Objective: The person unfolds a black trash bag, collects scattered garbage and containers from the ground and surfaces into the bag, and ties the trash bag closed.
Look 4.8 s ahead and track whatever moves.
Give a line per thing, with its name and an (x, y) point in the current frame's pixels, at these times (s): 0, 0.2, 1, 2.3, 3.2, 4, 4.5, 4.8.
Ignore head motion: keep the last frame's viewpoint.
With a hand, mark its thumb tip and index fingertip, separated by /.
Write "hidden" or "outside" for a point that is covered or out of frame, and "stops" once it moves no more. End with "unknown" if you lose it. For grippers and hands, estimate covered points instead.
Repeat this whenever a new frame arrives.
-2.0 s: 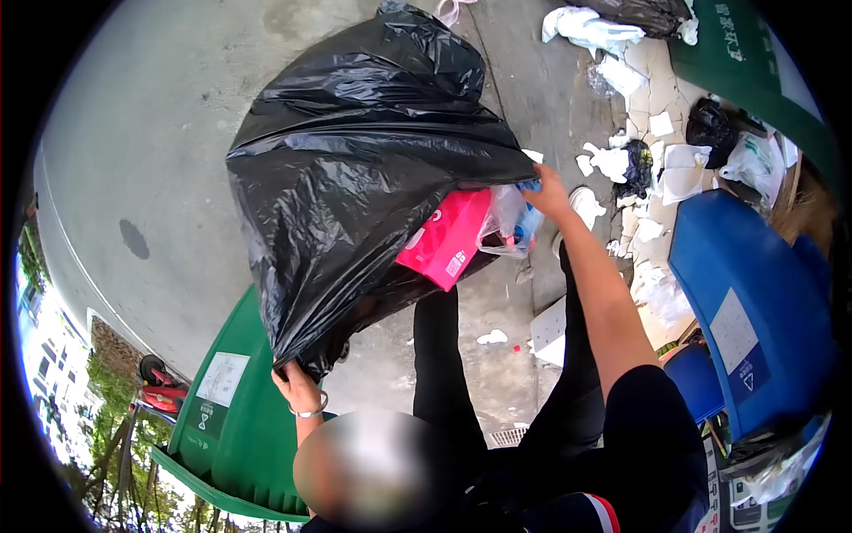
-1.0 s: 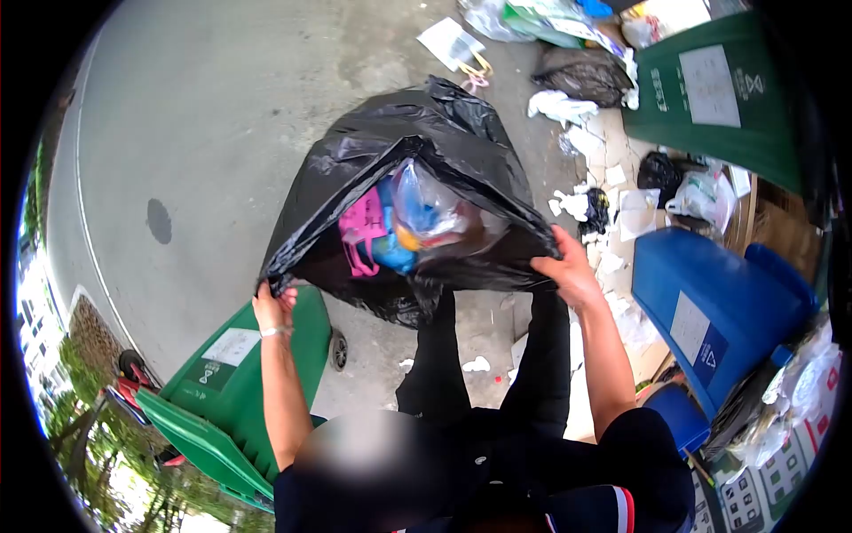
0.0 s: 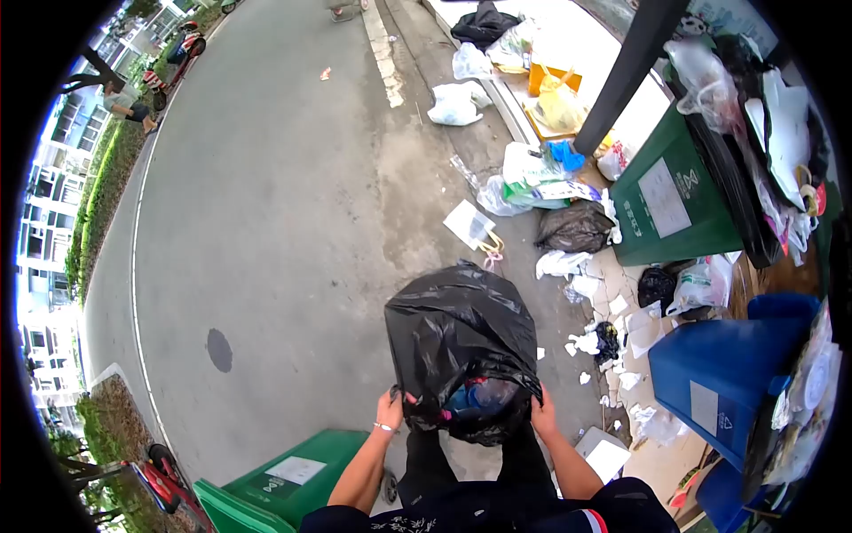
large open black trash bag: (462, 346) (383, 350) (136, 218) outside outside outside outside (483, 0)
black fabric garment: (483, 25) (483, 25) (483, 25) (483, 25) (483, 25) (483, 25) (483, 25) (531, 44)
left hand: (398, 389)/(410, 398) (310, 358)/(323, 368) (120, 276)/(124, 278) outside outside outside outside outside
right hand: (532, 397)/(537, 381) (465, 373)/(462, 367) (156, 152)/(156, 153) outside outside outside outside (502, 38)/(503, 44)

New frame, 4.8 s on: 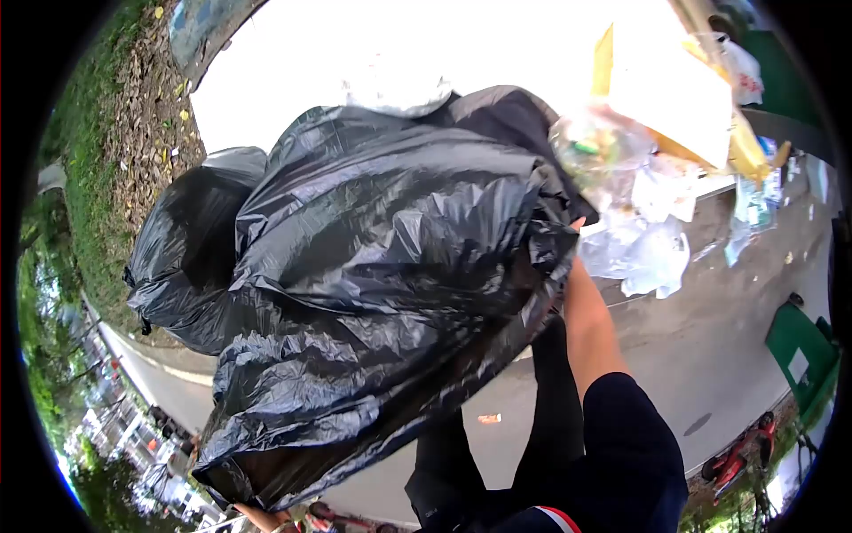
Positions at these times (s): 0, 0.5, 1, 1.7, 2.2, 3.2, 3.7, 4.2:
large open black trash bag: (393, 280) (364, 292) (245, 493) (218, 471) (179, 487) (151, 430) (166, 399) (295, 301)
black fabric garment: (519, 133) (564, 171) hidden (451, 522) (312, 467) (391, 288) (362, 311) (374, 247)
left hand: (229, 499)/(237, 480) (240, 502)/(233, 490) outside/(248, 532) (265, 492)/(232, 489) (163, 518)/(170, 508) (136, 446)/(139, 438) (152, 447)/(156, 435) (166, 416)/(175, 397)
right hand: (559, 218)/(574, 216) (611, 251)/(614, 224) unknown

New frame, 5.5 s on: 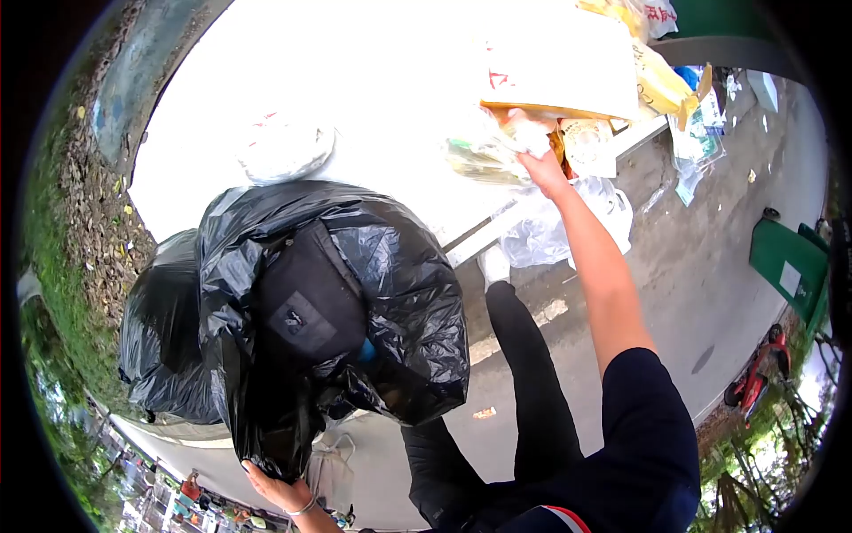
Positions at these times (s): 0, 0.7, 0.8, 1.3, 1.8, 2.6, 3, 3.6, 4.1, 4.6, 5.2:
large open black trash bag: (326, 306) (277, 372) (256, 402) (188, 513) (245, 437) (345, 294) (348, 291) (317, 334) (193, 470) (180, 473) (179, 358)
clear bag with takeout food container: (513, 149) (468, 212) (433, 250) (257, 402) (295, 373) (295, 373) (295, 373) (295, 373) (295, 373) hidden hidden
bunch of clear and white plastic bags: (566, 224) (566, 224) (566, 224) (566, 224) (566, 224) (566, 224) (592, 200) (529, 241) (347, 441) (290, 395) (263, 353)
left hand: (244, 465)/(247, 453) (210, 498)/(212, 477) (202, 497)/(205, 477) (171, 526)/(171, 517) (170, 488)/(169, 473) (246, 379)/(224, 373) (276, 375)/(245, 370) (240, 424)/(237, 414) (182, 517)/(182, 505) outside (178, 455)/(179, 443)
right hand: (521, 155)/(521, 144) (469, 259)/(458, 221) (414, 370)/(387, 326) (235, 529)/(216, 518) (345, 412)/(350, 385) (607, 222)/(623, 232) (595, 194)/(607, 201) (569, 275)/(565, 264) (334, 484)/(308, 456) (209, 411)/(198, 394) (203, 287)/(216, 260)

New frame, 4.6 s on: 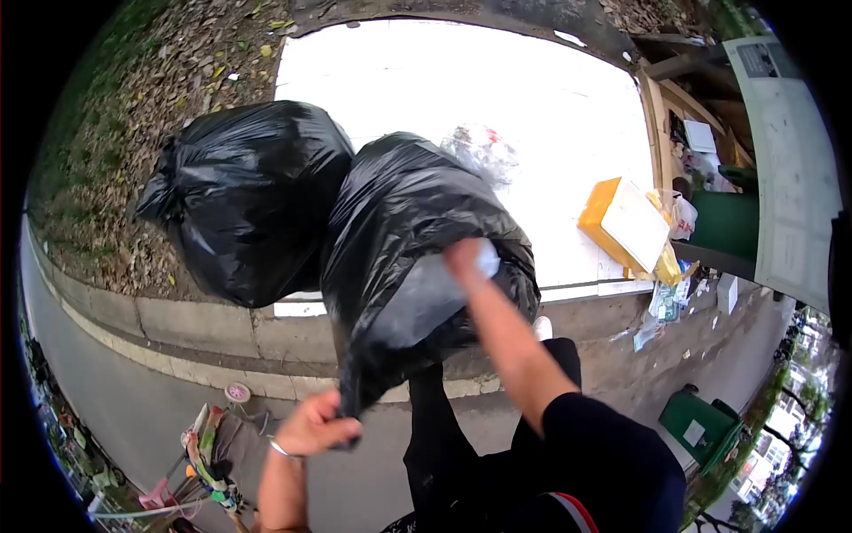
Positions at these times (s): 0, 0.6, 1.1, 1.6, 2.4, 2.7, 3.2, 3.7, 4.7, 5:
large open black trash bag: (419, 247) (482, 179) (459, 204) (433, 225) (427, 230) (465, 226) (500, 232) (542, 210) (631, 114) (679, 67)
bunch of clear and white plastic bags: (429, 293) (469, 241) (469, 241) (469, 241) (469, 241) (469, 241) (469, 241) (469, 241) hidden hidden
knotted white bag with red print: (481, 155) (481, 155) (483, 163) (590, 268) (425, 267) (397, 260) (397, 260) hidden hidden hidden
left hand: (360, 423)/(356, 402) (417, 230)/(404, 223) (408, 257)/(390, 259) (368, 258)/(366, 250) (367, 340)/(357, 345) (347, 337)/(331, 323) (403, 346)/(383, 334) (490, 252)/(488, 257) (557, 150)/(561, 145) (642, 17)/(643, 20)
right hand: (430, 235)/(440, 213) (547, 174)/(545, 171) (515, 165)/(518, 161) (628, 281)/(612, 256) (392, 304)/(387, 287) (530, 290)/(560, 252) (598, 245)/(593, 240) (615, 277)/(600, 285) (678, 136)/(670, 156) (700, 82)/(694, 96)

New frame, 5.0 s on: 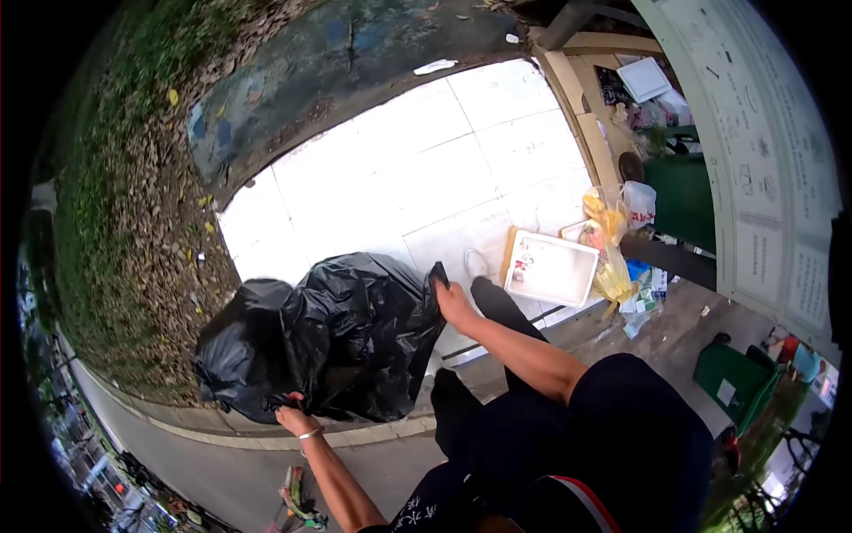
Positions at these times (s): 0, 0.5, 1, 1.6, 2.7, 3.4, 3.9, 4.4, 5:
large open black trash bag: (366, 333) (537, 133) (619, 101) (631, 136) (632, 140) (629, 145) (618, 155) (612, 142) (588, 131)
foam box with yellow tape: (550, 266) (550, 266) (550, 266) (550, 266) (464, 235) (379, 187) stops
yellow plastic bag: (610, 270) (610, 270) (610, 270) (610, 270) (610, 270) (610, 270) (607, 254) (658, 228) (564, 192)
left hand: (284, 399)/(288, 394) (416, 173)/(426, 182) (545, 40)/(548, 47) (583, 47)/(588, 55) (615, 69)/(614, 77) (594, 80)/(571, 68) (608, 163)/(592, 162) (600, 206)/(589, 225) (585, 239)/(583, 256)
right hand: (435, 277)/(435, 296) (617, 127)/(604, 150) (669, 130)/(657, 137) (559, 295)/(558, 301) (520, 244)/(513, 249) (606, 276)/(612, 287) (641, 260)/(637, 264) (718, 242)/(711, 233) (634, 170)/(624, 172)

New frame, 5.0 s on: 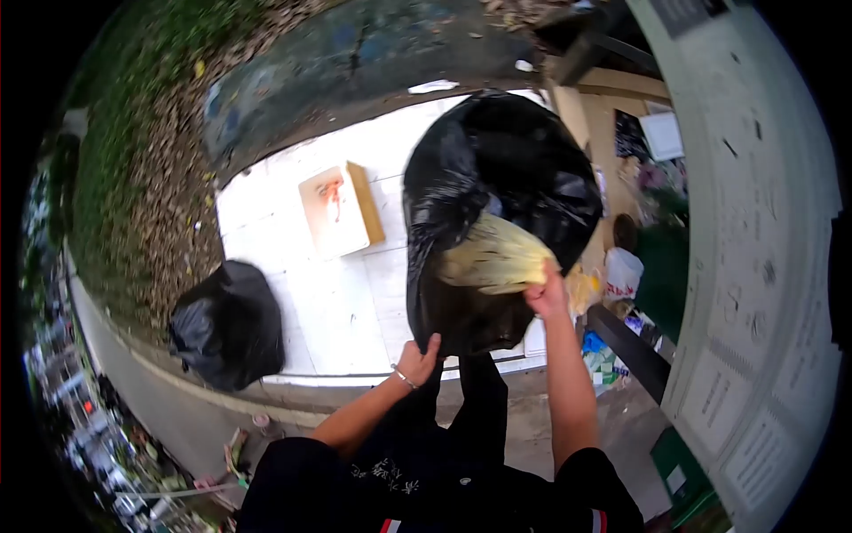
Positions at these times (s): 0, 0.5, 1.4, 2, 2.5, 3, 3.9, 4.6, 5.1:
large open black trash bag: (493, 207) (549, 199) (510, 203) (494, 208) (536, 220) (545, 207) (549, 209) (548, 230) (565, 193)
yellow plastic bag: (495, 256) (625, 191) (570, 186) (538, 184) stops
clear bag of orange fruit scraps: (583, 289) (583, 289) (583, 289) (581, 276) (590, 285) (594, 310) (513, 231) (513, 231) hidden
white foam lid with yellow edge: (573, 304) (573, 304) (573, 304) (573, 304) (573, 304) (573, 304) (573, 304) (599, 319) (523, 264)
left hand: (435, 336)/(437, 349) (472, 291)/(473, 305) (451, 282)/(443, 274) (453, 290)/(442, 278) (472, 288)/(468, 288) (496, 323)/(496, 336) (480, 268)/(470, 259) (496, 310)/(497, 306) (458, 320)/(466, 334)
right hand: (551, 260)/(537, 261) (564, 215)/(562, 223) (591, 293)/(612, 283) (580, 304)/(588, 298) (591, 304)/(597, 302) (611, 332)/(616, 330) (577, 315)/(583, 314) (597, 348)/(602, 345) (542, 286)/(529, 287)

